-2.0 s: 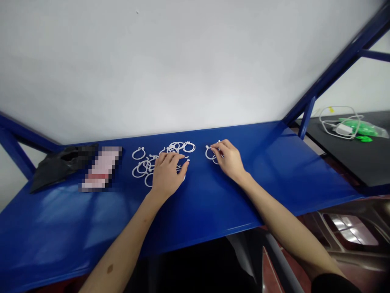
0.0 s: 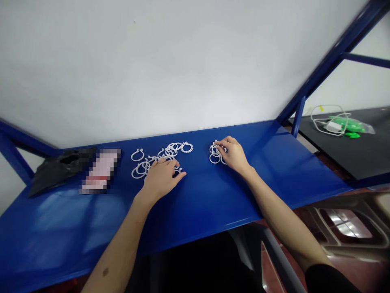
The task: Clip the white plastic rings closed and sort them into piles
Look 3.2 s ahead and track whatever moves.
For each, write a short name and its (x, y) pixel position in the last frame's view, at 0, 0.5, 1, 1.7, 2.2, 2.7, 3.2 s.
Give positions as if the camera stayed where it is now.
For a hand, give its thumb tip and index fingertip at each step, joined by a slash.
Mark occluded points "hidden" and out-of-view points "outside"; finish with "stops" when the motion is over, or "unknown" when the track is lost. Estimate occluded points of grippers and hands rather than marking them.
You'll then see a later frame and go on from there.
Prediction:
white plastic ring: hidden (173, 164) (182, 170) (196, 155) (192, 164) (190, 170) (223, 150)
white plastic ring: hidden (170, 158) (179, 164) (178, 163) hidden hidden hidden
left hand: (184, 171)/(179, 169) (171, 162)/(174, 155) (176, 158)/(180, 154) (175, 158)/(178, 157) (188, 162)/(191, 162) (190, 166)/(194, 163) (175, 168)/(180, 166)
right hand: (216, 146)/(213, 145) (215, 146)/(211, 145) (189, 177)/(188, 168) (200, 156)/(199, 151) (195, 163)/(194, 156) (194, 170)/(189, 170) (225, 147)/(223, 147)

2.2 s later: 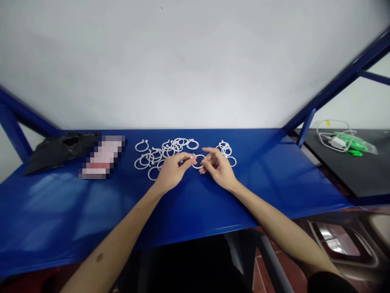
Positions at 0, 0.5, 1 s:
white plastic ring: (199, 161) (196, 167) (229, 152)
left hand: (195, 159)/(197, 160) (196, 163)/(200, 161) (179, 163)/(184, 162)
right hand: (202, 161)/(201, 153) (200, 167)/(195, 167) (232, 149)/(230, 148)

